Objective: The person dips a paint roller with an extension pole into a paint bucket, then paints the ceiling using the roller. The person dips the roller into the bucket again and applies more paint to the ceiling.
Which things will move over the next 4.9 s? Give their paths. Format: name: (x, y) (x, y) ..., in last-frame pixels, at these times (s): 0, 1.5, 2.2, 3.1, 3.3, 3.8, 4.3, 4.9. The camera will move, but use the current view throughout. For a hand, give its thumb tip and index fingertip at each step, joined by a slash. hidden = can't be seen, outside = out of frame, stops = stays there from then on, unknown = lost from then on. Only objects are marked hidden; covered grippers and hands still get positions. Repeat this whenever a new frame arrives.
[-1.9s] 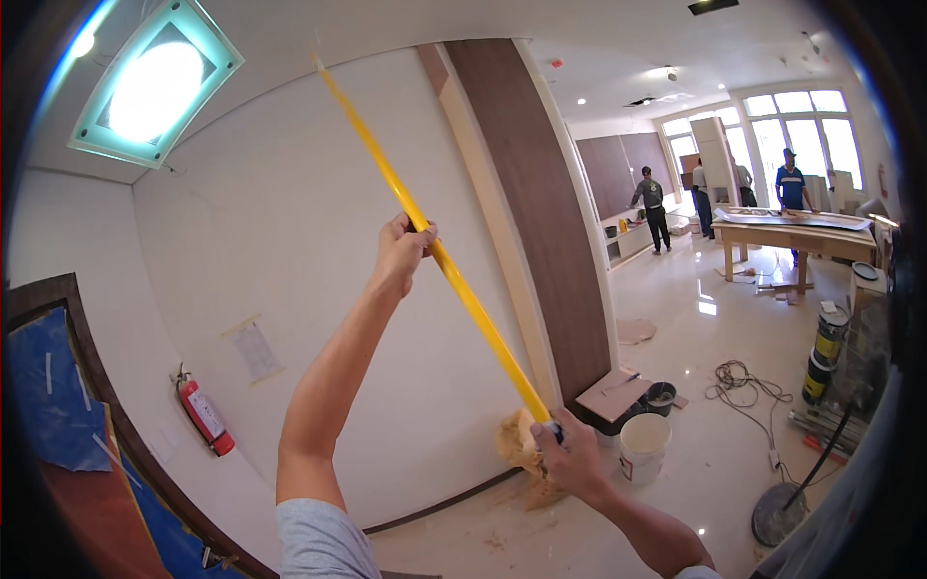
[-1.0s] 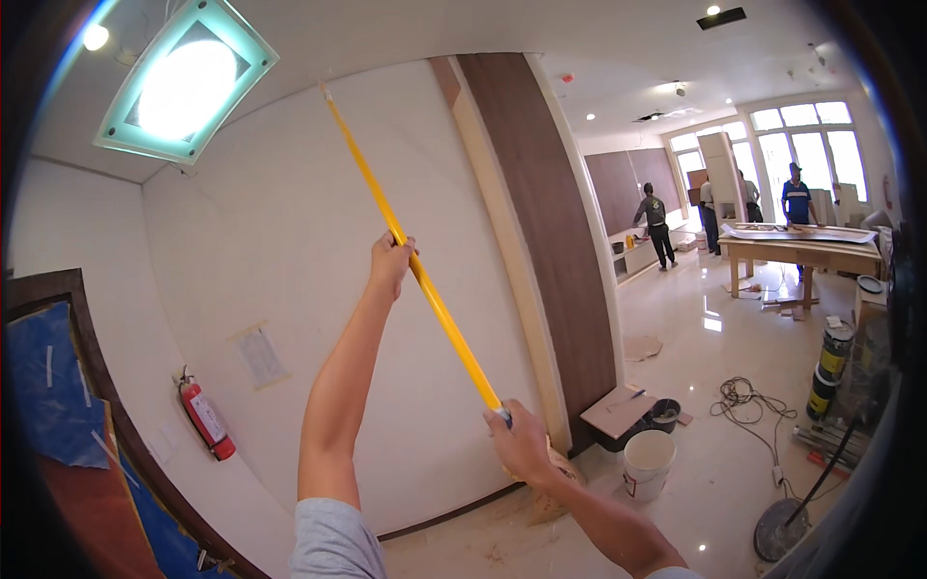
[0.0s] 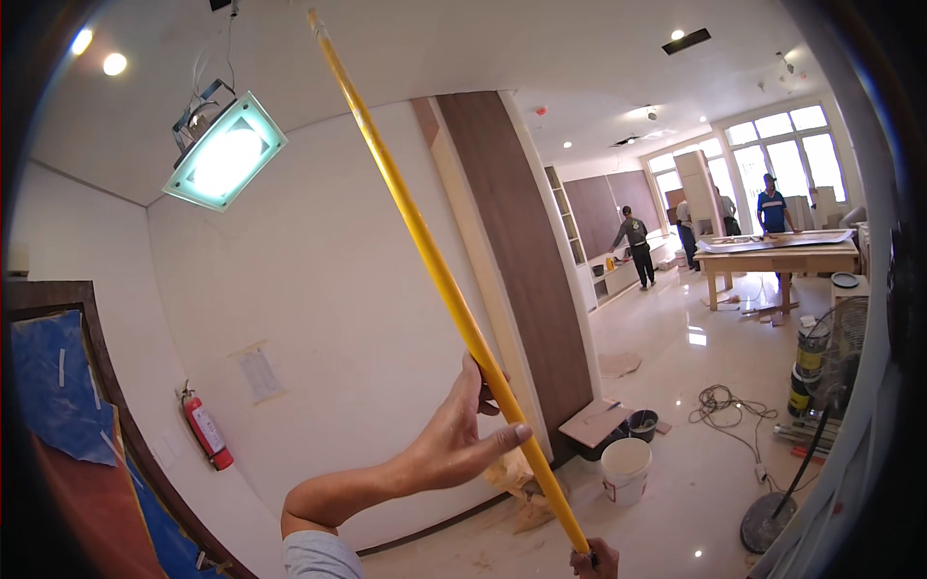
paint roller on yellow extension pole: (420, 239) (465, 244) (438, 257) (418, 251) (414, 249) (444, 240) (509, 227) (565, 235)
left hand: (530, 428)/(493, 349) (531, 340)/(532, 324) (454, 278)/(459, 276) (412, 241)/(417, 242) (417, 245)/(421, 248) (479, 282)/(481, 283) (579, 347)/(569, 319) (621, 363)/(614, 316)
right hand: (581, 550)/(579, 548) (598, 511)/(597, 510) (541, 434)/(548, 431) (483, 353)/(492, 364) (491, 363)/(498, 373) (563, 450)/(569, 451) (631, 510)/(627, 514) (653, 539)/(652, 541)

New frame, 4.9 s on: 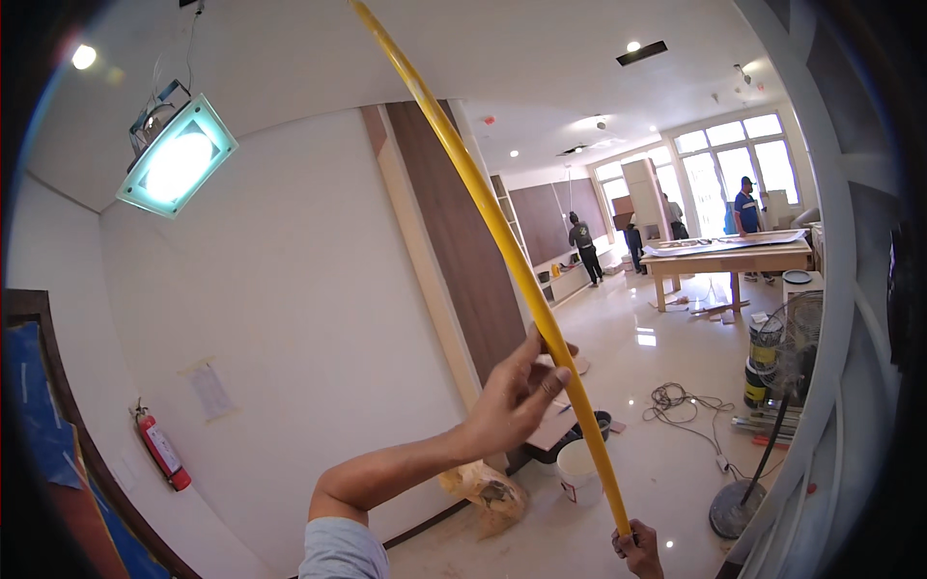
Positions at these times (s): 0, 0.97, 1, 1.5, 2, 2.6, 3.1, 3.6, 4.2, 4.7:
paint roller on yellow extension pole: (507, 243) (621, 486) (622, 495) (601, 549) (593, 534) (595, 447) (591, 436) stops
left hand: (565, 366)/(557, 321) (616, 522)/(622, 528) (615, 526)/(620, 532) (606, 558)/(605, 568) (597, 537)/(598, 540) (597, 472)/(602, 474) (597, 463)/(601, 467) stops
right hand: (619, 534)/(618, 536) outside outside unknown

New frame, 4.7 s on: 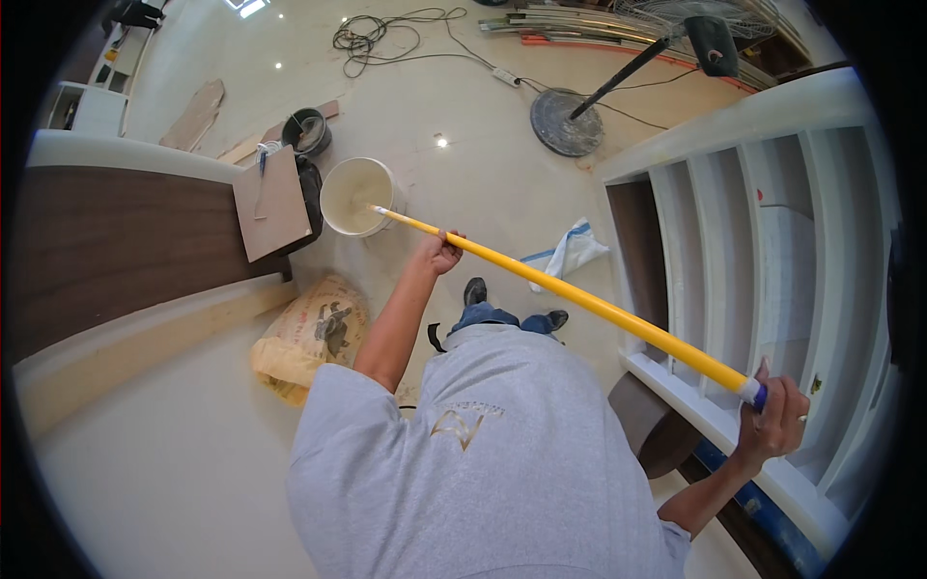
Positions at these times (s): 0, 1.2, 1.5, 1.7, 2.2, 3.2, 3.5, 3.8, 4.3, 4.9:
paint roller on yellow extension pole: (475, 249) (489, 268) (556, 324) (601, 372) (632, 397) (510, 259) (462, 176) (306, 120) hidden hidden
left hand: (441, 226)/(453, 227) (455, 237)/(469, 240) (518, 277)/(528, 287) (567, 323)/(573, 334) (595, 344)/(595, 354) (589, 307)/(586, 302) (633, 286)/(618, 272) (745, 338)/(733, 313) unknown
right hand: (771, 370)/(778, 380) (765, 399)/(773, 409) (793, 463)/(794, 474) (789, 484)/(788, 495) (761, 477)/(760, 486) (675, 382)/(683, 377) (643, 323)/(642, 315) (632, 296)/(625, 291) (660, 321)/(654, 309) (704, 377)/(695, 366)

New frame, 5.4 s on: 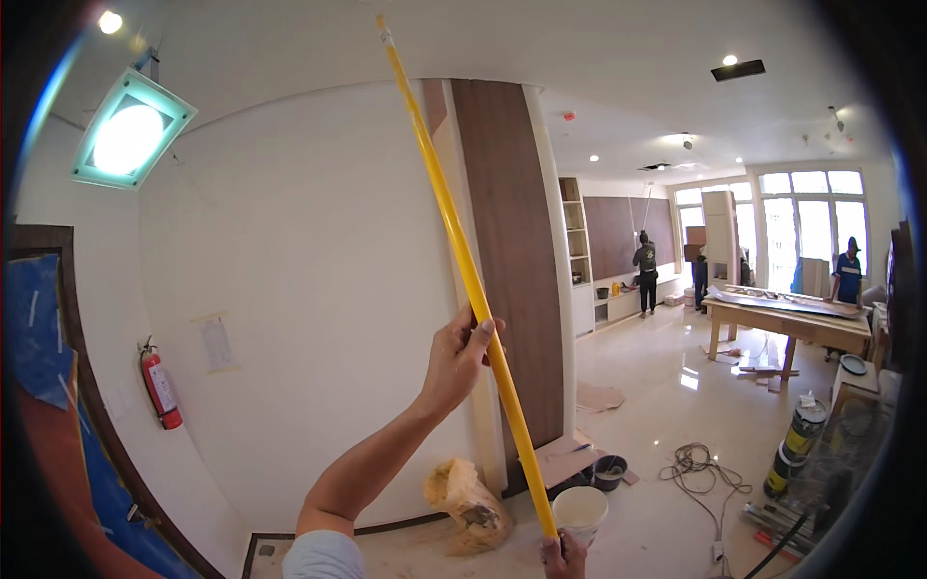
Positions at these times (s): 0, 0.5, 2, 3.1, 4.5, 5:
paint roller on yellow extension pole: (459, 249) (427, 252) (477, 252) (560, 261) (396, 259) (394, 269)
left hand: (489, 312)/(499, 305) (437, 266)/(446, 269) (531, 379)/(516, 354) (595, 522)/(617, 438) (421, 281)/(423, 281) (416, 299)/(421, 296)
right hand: (549, 537)/(550, 541) (502, 451)/(504, 463) (560, 577)/(559, 578) outside (444, 411)/(462, 417) (445, 432)/(462, 435)

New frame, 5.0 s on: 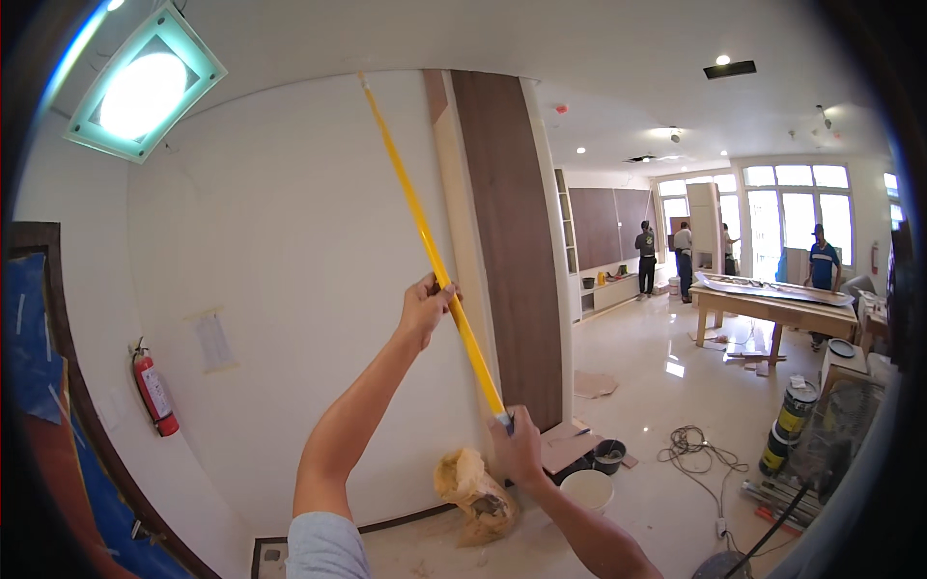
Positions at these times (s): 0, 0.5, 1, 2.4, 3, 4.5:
paint roller on yellow extension pole: (432, 253) (476, 245) (566, 235) (479, 256) (424, 250) (448, 248)
left hand: (453, 283)/(457, 281) (539, 399)/(534, 377) (648, 517)/(635, 473) (527, 337)/(528, 336) (450, 248)/(444, 263) (523, 395)/(515, 383)
right hand: (492, 417)/(506, 419) (563, 533)/(574, 528) outside (570, 538)/(583, 532) (493, 429)/(504, 432) (551, 571)/(562, 566)

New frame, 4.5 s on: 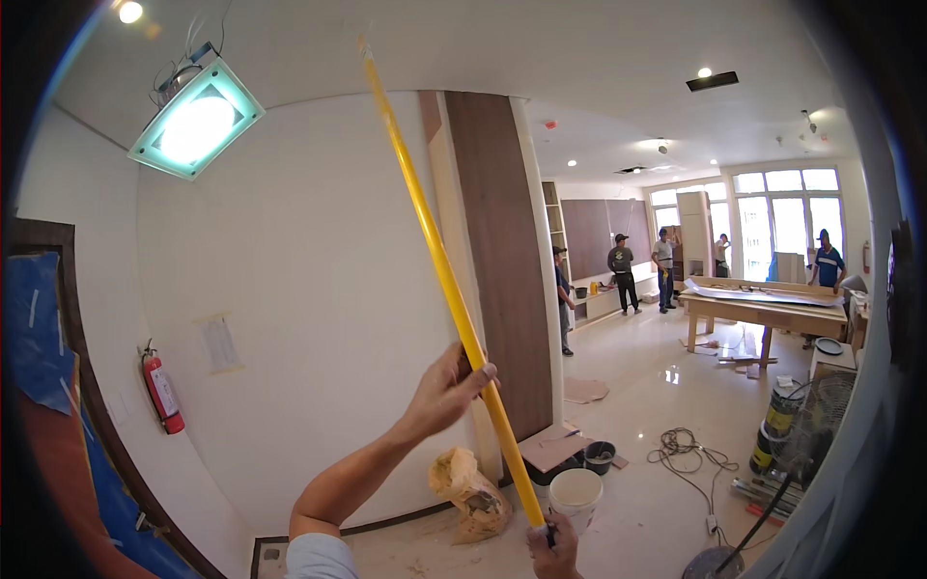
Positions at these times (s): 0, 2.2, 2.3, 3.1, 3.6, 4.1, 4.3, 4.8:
paint roller on yellow extension pole: (439, 258) (491, 259) (481, 258) (462, 251) (495, 248) (555, 240) (587, 239) (649, 259)
left hand: (492, 362)/(488, 357) (504, 274)/(509, 281) (491, 264)/(494, 272) (470, 242)/(468, 251) (530, 285)/(520, 282) (625, 382)/(613, 348) (661, 418)/(642, 377) (693, 478)/(681, 421)
right hand: (528, 527)/(539, 525) (559, 427)/(566, 425) (543, 404)/(548, 402) (511, 350)/(518, 353) (566, 418)/(573, 414) (632, 508)/(646, 502) (647, 532)/(661, 527) (673, 559)/(676, 554)

